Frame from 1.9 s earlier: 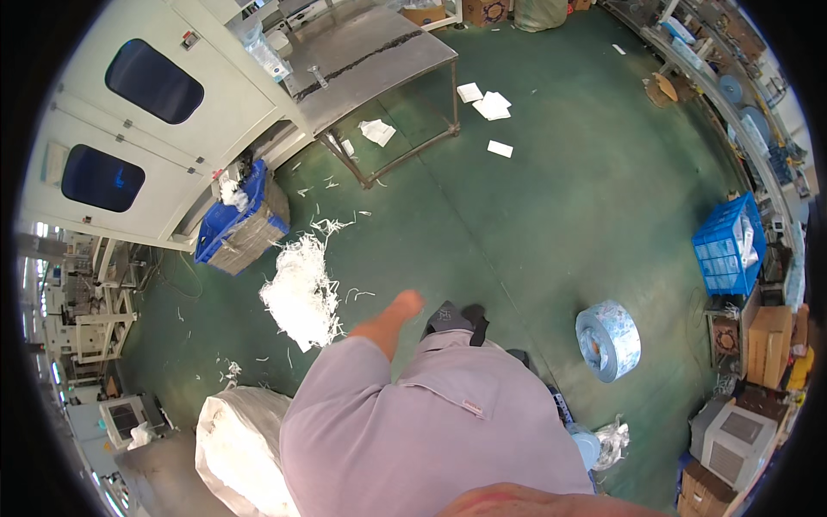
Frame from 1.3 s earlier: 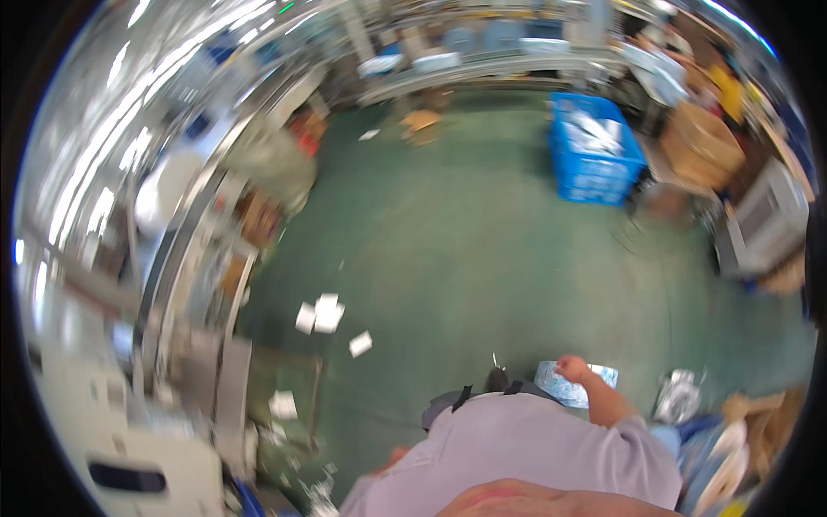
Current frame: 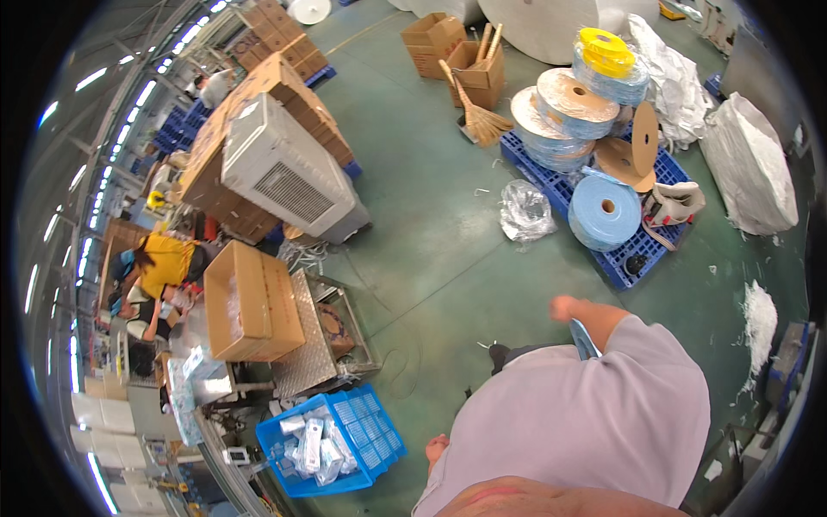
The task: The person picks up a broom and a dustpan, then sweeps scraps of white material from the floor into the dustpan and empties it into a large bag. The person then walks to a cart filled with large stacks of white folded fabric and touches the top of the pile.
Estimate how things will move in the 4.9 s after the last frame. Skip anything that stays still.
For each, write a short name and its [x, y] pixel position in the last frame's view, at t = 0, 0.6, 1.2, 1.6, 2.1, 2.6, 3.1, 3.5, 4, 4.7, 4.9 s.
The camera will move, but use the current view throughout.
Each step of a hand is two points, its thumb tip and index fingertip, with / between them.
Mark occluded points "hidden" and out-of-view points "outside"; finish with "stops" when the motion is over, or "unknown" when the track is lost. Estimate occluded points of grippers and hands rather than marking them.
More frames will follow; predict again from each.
straw broom with thick woven handle: [487, 56] [487, 56] [487, 56] [487, 56] [487, 56] [487, 56] [487, 56] [487, 56] [492, 62] [462, 59] [465, 57]
left hand: [443, 432]/[442, 433] [364, 298]/[364, 301] [358, 174]/[357, 178] [353, 169]/[351, 173] [355, 93]/[354, 97] [360, 69]/[359, 72] [411, 34]/[410, 35] [484, 19]/[487, 18] [505, 25]/[505, 23] [443, 17]/[448, 16] [427, 13]/[432, 8]
right hand: [554, 317]/[558, 313] [533, 262]/[539, 265] [476, 161]/[484, 163] [440, 86]/[445, 87] [429, 71]/[432, 72] [437, 64]/[441, 68] [435, 56]/[438, 60] [410, 63]/[410, 67] [415, 42]/[417, 45] [452, 25]/[449, 26] [446, 20]/[444, 22]

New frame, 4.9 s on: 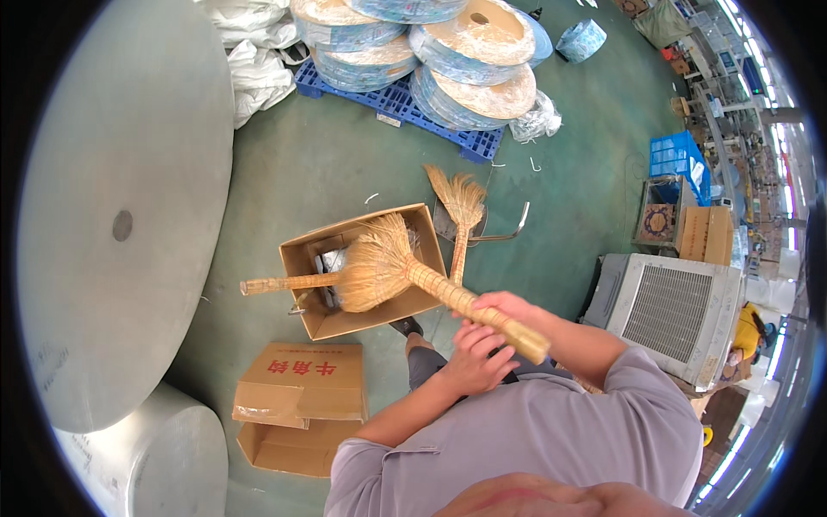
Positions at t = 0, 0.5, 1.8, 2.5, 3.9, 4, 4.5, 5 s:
straw broom with thick woven handle: [413, 269] [523, 240] [630, 223] [662, 129] [675, 92] [676, 91] [676, 91] [682, 83]
long-handled metal dustpan: [452, 224] [452, 224] [429, 169] hidden [597, 43] [606, 47] [623, 34] [633, 35]
left hand: [509, 356]/[506, 345] [501, 273]/[483, 260] [554, 103]/[541, 109] [608, 80]/[599, 81] [646, 45]/[642, 45] [649, 39]/[645, 39] [657, 22]/[653, 22] [663, 24]/[661, 24]
right hand: [476, 299]/[460, 313] [660, 301]/[634, 300] [655, 220]/[650, 224] [681, 141]/[680, 143] [691, 92]/[690, 94] [692, 91]/[691, 93] [689, 87]/[689, 88] [695, 80]/[694, 82]

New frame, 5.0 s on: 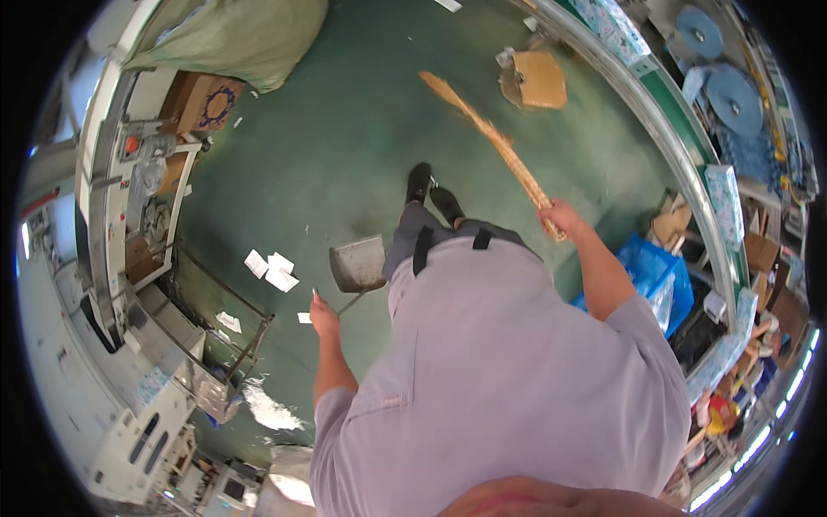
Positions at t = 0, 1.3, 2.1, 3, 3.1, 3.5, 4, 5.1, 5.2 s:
straw broom with thick woven handle: [498, 140] [486, 5] outside [417, 125] [408, 143] [321, 205] [231, 300] [208, 258] [221, 268]
long-handled metal dustpan: [358, 265] [326, 141] [404, 167] [391, 278] [388, 300] [369, 358] [320, 371] [270, 333] [270, 335]
left hand: [316, 292]/[325, 303] [289, 178]/[295, 193] [333, 220]/[351, 239] [403, 363]/[419, 357] [397, 372]/[413, 365] [380, 395]/[394, 392] [329, 401]/[342, 400] [279, 370]/[287, 373] [280, 371]/[288, 374]
right hand: [538, 214]/[541, 213] [490, 45]/[495, 46] [458, 34]/[466, 35] [451, 146]/[456, 148] [435, 161]/[440, 164] [330, 215]/[333, 221] [241, 297]/[247, 296] [222, 250]/[219, 242] [229, 255]/[226, 247]

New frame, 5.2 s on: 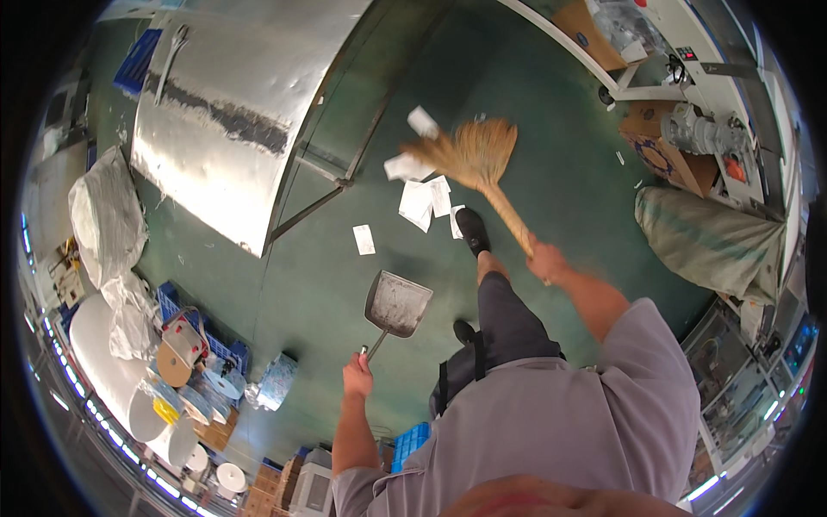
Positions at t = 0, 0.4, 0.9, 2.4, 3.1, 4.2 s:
straw broom with thick woven handle: [486, 181] [477, 193] [381, 263] [483, 276] [297, 348] [231, 142]
long-handled metal dustpan: [398, 304] [364, 317] [317, 298] [355, 280] [282, 350] [170, 255]
bunch of white sheets: [421, 196] [421, 196] [376, 241] [389, 267] [283, 345] [161, 254]
left hand: [364, 355]/[363, 361] [345, 343]/[345, 349] [331, 320]/[330, 324] [386, 305]/[374, 305] [303, 372]/[301, 373] [166, 306]/[172, 316]
right hand: [532, 256]/[533, 231] [518, 280]/[523, 256] [421, 332]/[427, 306] [476, 323]/[479, 317] [356, 380]/[357, 373] [224, 144]/[232, 146]

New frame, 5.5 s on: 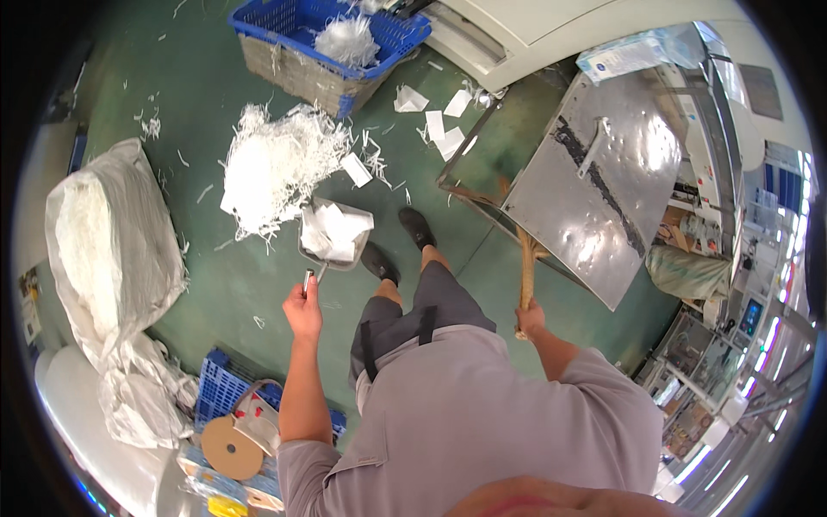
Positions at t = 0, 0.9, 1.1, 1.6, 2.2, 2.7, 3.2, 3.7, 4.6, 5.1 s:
straw broom with thick woven handle: [525, 242] [455, 106] [411, 98] [488, 139] [515, 133] [468, 94] [431, 83] [502, 116] [491, 109] [453, 78]
long-handled metal dustpan: [333, 234] [317, 216] [314, 208] [335, 179] [319, 196] [315, 211] [335, 174] [292, 193] [293, 182] [310, 167]
bunch of white sheets: [335, 230] [319, 209] [317, 200] [337, 173] [323, 190] [318, 203] [338, 166] [294, 189] [295, 178] [315, 155]
crumpled white sheets: [442, 127] [442, 127] [388, 104] hidden hidden hidden hidden hidden hidden hidden
left hand: [312, 279]/[311, 300] [287, 273]/[285, 295] [287, 265]/[282, 288] [281, 234]/[278, 254] [292, 248]/[280, 265] [288, 249]/[279, 268] [283, 238]/[275, 257] [265, 217]/[259, 236] [267, 206]/[258, 224] [256, 231]/[251, 250]
right hand: [519, 309]/[527, 299] [433, 143]/[432, 147] [416, 141]/[412, 146] [467, 161]/[464, 164] [484, 150]/[483, 154] [458, 181]/[463, 175] [425, 123]/[424, 128] [484, 165]/[481, 170] [483, 174]/[484, 178] [431, 120]/[438, 121]

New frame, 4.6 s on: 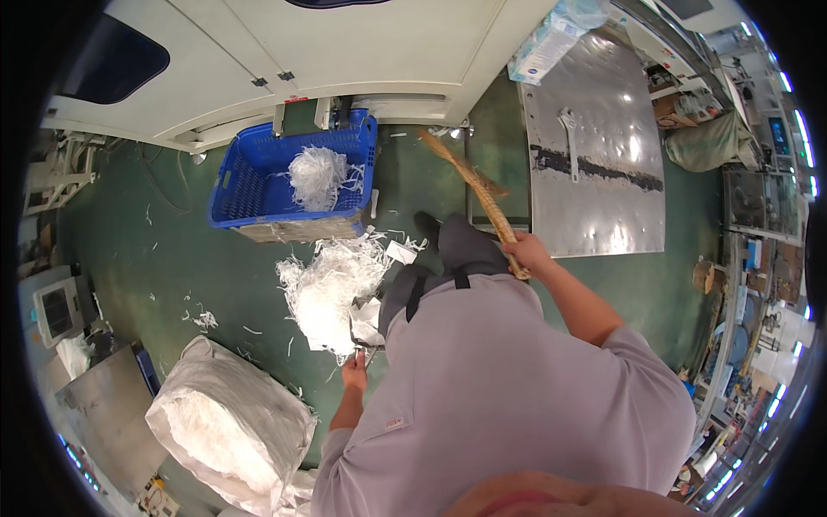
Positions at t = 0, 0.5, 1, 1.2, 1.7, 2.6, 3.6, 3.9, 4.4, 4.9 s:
straw broom with thick woven handle: [476, 185] [424, 155] [430, 190] [411, 222] [389, 290] [312, 329] [246, 445] [219, 499] [204, 491] [229, 430]
long-handled metal dustpan: [367, 323] [373, 307] [379, 323] [378, 341] [362, 400] [289, 389] [238, 472] outside [221, 508] [195, 516]
pile of shredded white scraps: [329, 290] [329, 290] [329, 290] [329, 290] [329, 290] [317, 311] [234, 401] [201, 468] [208, 475] hidden
bunch of white sheets: [367, 319] [372, 302] [377, 319] [376, 337] [359, 397] [285, 385] hidden hidden hidden hidden
left hand: [362, 352]/[362, 366] [370, 379]/[374, 392] [378, 391]/[383, 402] [380, 411]/[388, 418] [367, 436]/[374, 444] [305, 367]/[307, 376] [232, 470]/[235, 468] outside [244, 485]/[241, 484] [198, 489]/[199, 494]
right hand: [502, 246]/[504, 245] [433, 205]/[439, 200] [459, 235]/[461, 232] [429, 257]/[434, 254] [439, 323]/[435, 309] [344, 350]/[348, 348] [295, 462]/[299, 456] [255, 508]/[259, 504] [239, 504]/[235, 490] [295, 465]/[282, 442]

